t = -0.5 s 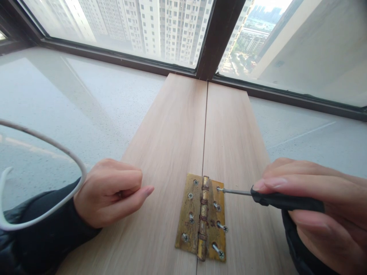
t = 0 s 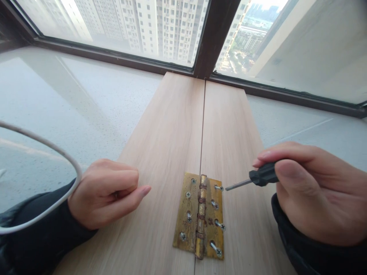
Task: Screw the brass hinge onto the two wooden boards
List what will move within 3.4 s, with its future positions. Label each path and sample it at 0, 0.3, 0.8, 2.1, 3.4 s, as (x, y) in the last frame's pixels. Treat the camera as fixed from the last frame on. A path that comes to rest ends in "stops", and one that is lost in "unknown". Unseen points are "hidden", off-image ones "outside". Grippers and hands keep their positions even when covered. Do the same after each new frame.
black-handled screwdriver: hidden (250, 174) (250, 167) hidden (250, 157)

